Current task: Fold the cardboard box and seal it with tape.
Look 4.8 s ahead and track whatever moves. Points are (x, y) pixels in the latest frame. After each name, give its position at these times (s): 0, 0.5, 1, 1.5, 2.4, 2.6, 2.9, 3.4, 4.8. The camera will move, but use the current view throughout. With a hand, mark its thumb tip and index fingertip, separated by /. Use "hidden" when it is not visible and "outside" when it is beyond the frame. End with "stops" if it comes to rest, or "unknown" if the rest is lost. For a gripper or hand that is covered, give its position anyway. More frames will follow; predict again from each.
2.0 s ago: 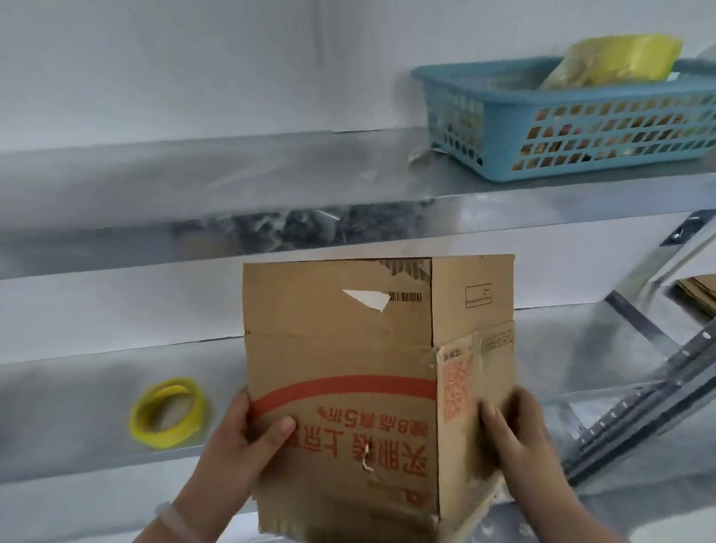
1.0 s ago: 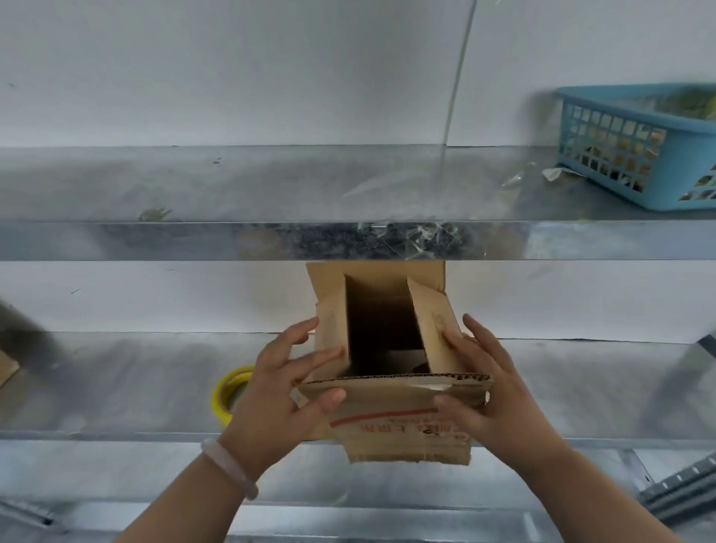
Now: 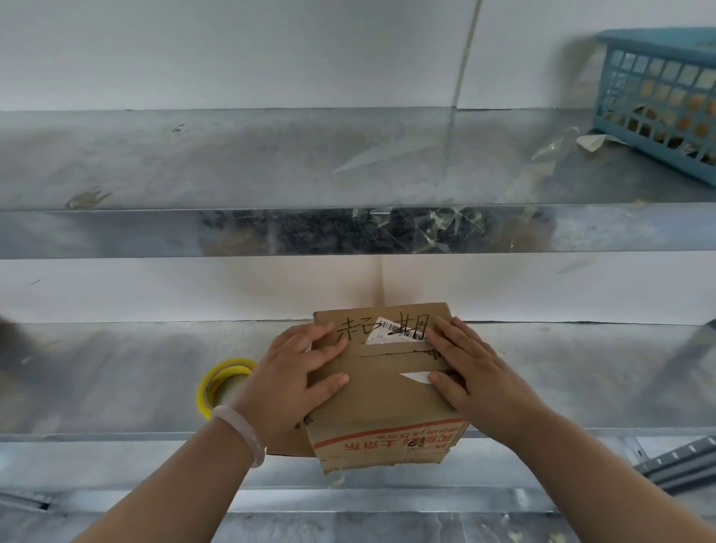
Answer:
brown cardboard box: (387, 387) (377, 384) (375, 385) (390, 393) (397, 400) (395, 398) (397, 397) (399, 393) (408, 384)
yellow tape roll: (228, 389) (236, 388) (289, 329) (364, 341) (375, 338) (383, 341) (358, 332) (351, 329) (357, 333)
left hand: (345, 376)/(348, 332) (266, 400)/(257, 382) (278, 328)/(292, 328) (387, 312)/(384, 322) (425, 312)/(387, 330) (394, 334)/(399, 334) (373, 300)/(371, 316) (398, 307)/(372, 317) (415, 323)/(385, 331)
right hand: (426, 369)/(424, 321) (408, 369)/(402, 321) (411, 371)/(401, 321) (412, 309)/(398, 332) (427, 315)/(432, 323) (442, 311)/(446, 321) (450, 310)/(453, 319) (473, 308)/(473, 312) (447, 356)/(453, 366)

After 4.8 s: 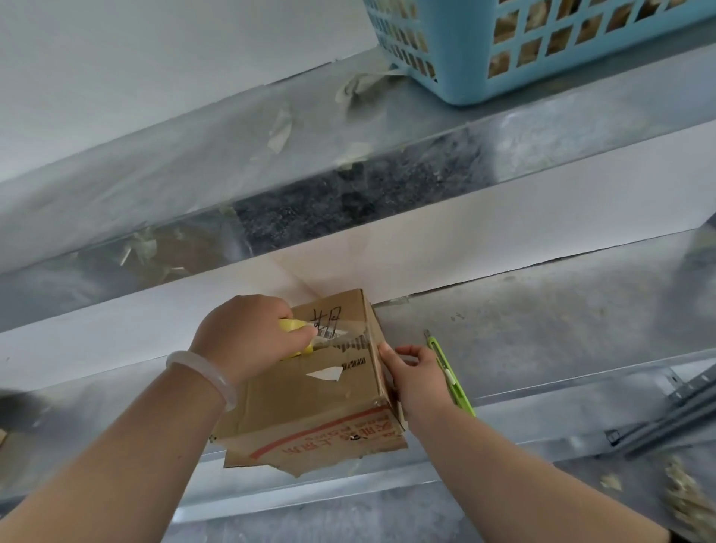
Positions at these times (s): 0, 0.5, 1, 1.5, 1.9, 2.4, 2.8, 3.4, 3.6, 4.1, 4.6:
brown cardboard box: (315, 386) (297, 397) (284, 394) (282, 390) (274, 392) (277, 390) (268, 393) (279, 392) (270, 391) (281, 383) (285, 378)
yellow tape roll: (291, 337) (289, 339) (235, 344) (156, 361) (172, 382) (201, 398) (218, 400) (221, 403) (221, 404) (209, 406) (210, 405)
left hand: (312, 322)/(283, 338) (315, 321)/(285, 332) (236, 340)/(250, 328) (178, 329)/(153, 352) (199, 355)/(166, 374) (217, 368)/(199, 389) (232, 367)/(220, 387) (235, 367)/(224, 391) (234, 368)/(222, 394) (216, 390)/(227, 374) (229, 404)/(227, 383)
right hand: (378, 341)/(393, 348) (310, 375)/(330, 288) (308, 382)/(329, 296) (307, 380)/(330, 298) (299, 382)/(327, 300) (296, 382)/(325, 301) (282, 381)/(313, 328) (249, 396)/(282, 334) (225, 411)/(249, 347) (230, 408)/(251, 347) (221, 411)/(251, 345)

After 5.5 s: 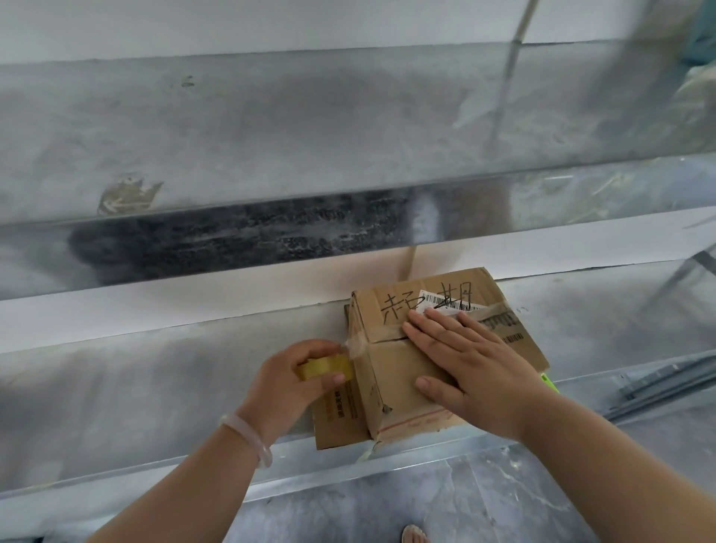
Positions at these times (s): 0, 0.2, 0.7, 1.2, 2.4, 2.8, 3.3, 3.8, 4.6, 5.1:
brown cardboard box: (436, 353) (436, 353) (437, 355) (439, 355) (439, 355) (439, 355) (439, 355) (439, 355) (454, 347) (453, 349)
yellow tape roll: (323, 369) (318, 379) (348, 380) (347, 391) (334, 384) (336, 381) (304, 347) (272, 363) stops
green utility knife: (548, 383) (548, 383) (548, 383) (531, 358) (346, 388) (348, 379) (347, 366) (539, 319) (524, 307) (524, 307)
left hand: (343, 376)/(341, 346) (330, 365)/(326, 332) (357, 370)/(371, 364) (356, 372)/(375, 370) (345, 367)/(347, 362) (346, 359)/(344, 358) (310, 342)/(309, 341) (297, 388)/(300, 394) (462, 348)/(427, 294) (390, 308)/(350, 291)
right hand: (421, 374)/(400, 318) (419, 376)/(400, 319) (422, 377)/(409, 313) (532, 369)/(530, 360) (365, 428)/(353, 366) (381, 419)/(354, 352) (366, 414)/(355, 366) (557, 344)/(547, 321) (461, 343)/(447, 311) (482, 295)/(474, 292)

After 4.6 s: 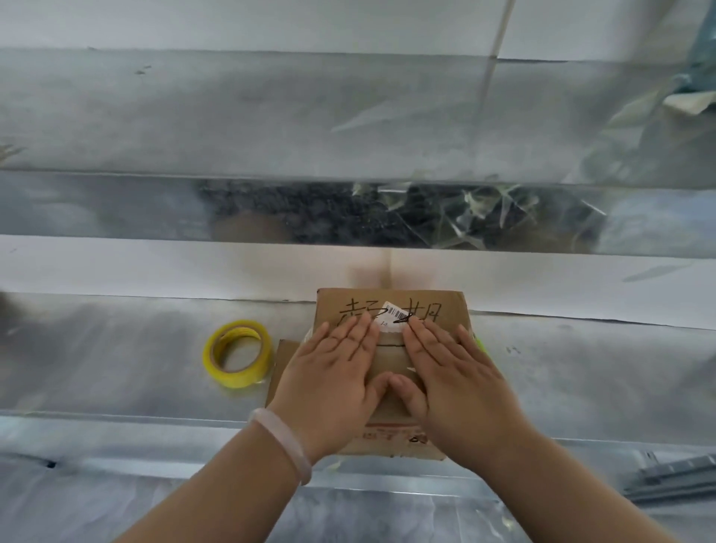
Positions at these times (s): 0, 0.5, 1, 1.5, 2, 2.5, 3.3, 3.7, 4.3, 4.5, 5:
brown cardboard box: (388, 369) (396, 373) (394, 374) (395, 378) (392, 384) (363, 386) (369, 362) (367, 362) (378, 365) stops
yellow tape roll: (238, 354) (238, 354) (238, 354) (238, 354) (238, 354) (238, 354) (238, 354) (236, 361) (206, 344) (224, 360) (218, 373)
left hand: (390, 371)/(381, 310) (342, 317)/(313, 293) (334, 320)/(340, 313) (334, 315)/(348, 321) (320, 378)/(275, 321) (281, 438)/(270, 348) (284, 424)/(286, 360) (232, 388)/(240, 375) (199, 384)/(215, 360) (205, 392)/(219, 362) (222, 381)/(200, 374)
right hand: (394, 367)/(407, 333) (444, 322)/(443, 319) (447, 325)/(437, 330) (462, 317)/(431, 345) (492, 391)/(468, 385) (447, 420)/(471, 369) (358, 412)/(378, 358) (332, 438)/(356, 368) (232, 362)/(243, 343) (260, 351)/(257, 364) (247, 384)/(274, 348)

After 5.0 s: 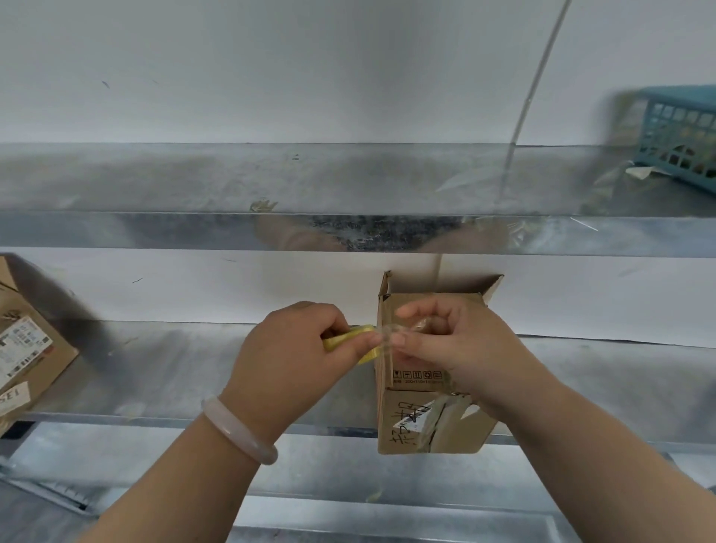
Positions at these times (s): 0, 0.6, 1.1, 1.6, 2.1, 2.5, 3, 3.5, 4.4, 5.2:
yellow tape roll: (351, 344) (336, 366) (342, 385) (345, 389) (352, 383) (354, 385) (354, 386) (348, 382) (333, 387) (347, 397)
left hand: (380, 331)/(344, 342) (343, 352)/(321, 367) (378, 390)/(336, 385) (377, 390)/(338, 390) (383, 384)/(345, 384) (383, 385)/(346, 385) (382, 386)/(349, 384) (378, 386)/(360, 361) (349, 390)/(351, 378) (357, 391)/(356, 398)
right hand: (388, 339)/(394, 323) (472, 322)/(469, 333) (538, 372)/(535, 384) (530, 383)/(527, 388) (512, 382)/(515, 391) (523, 383)/(518, 373) (454, 390)/(434, 368) (391, 384)/(388, 360) (392, 383)/(386, 359) (538, 409)/(534, 406)

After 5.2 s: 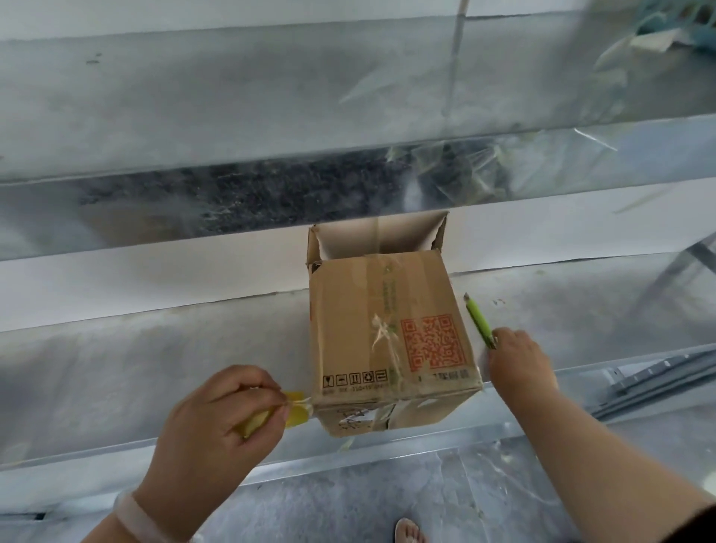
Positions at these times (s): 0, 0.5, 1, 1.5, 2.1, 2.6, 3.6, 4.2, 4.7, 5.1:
brown cardboard box: (389, 330) (389, 330) (389, 330) (389, 330) (389, 330) (389, 330) (425, 330) (429, 337) (425, 339) (423, 339)
yellow tape roll: (274, 414) (259, 426) (254, 434) (263, 418) (249, 343) (247, 357) (277, 377) stops
green utility knife: (481, 322) (375, 481) (303, 419) (296, 395) (511, 336) (525, 305) (506, 321) stops
left hand: (286, 405)/(288, 409) (285, 404)/(291, 401) (285, 395)/(288, 391) (291, 376)/(290, 377) (257, 340)/(261, 345) (278, 368)/(285, 356) (339, 356)/(347, 328) (431, 367)/(425, 342) (405, 353)/(340, 297) (402, 353)/(395, 315)
right hand: (498, 351)/(494, 346) (397, 489)/(379, 421) (338, 534)/(313, 429) (327, 492)/(300, 389) (504, 394)/(533, 352) (529, 346)/(532, 305) (514, 334)/(474, 348) (454, 359)/(440, 333) (448, 357)/(487, 286) (459, 352)/(451, 302)

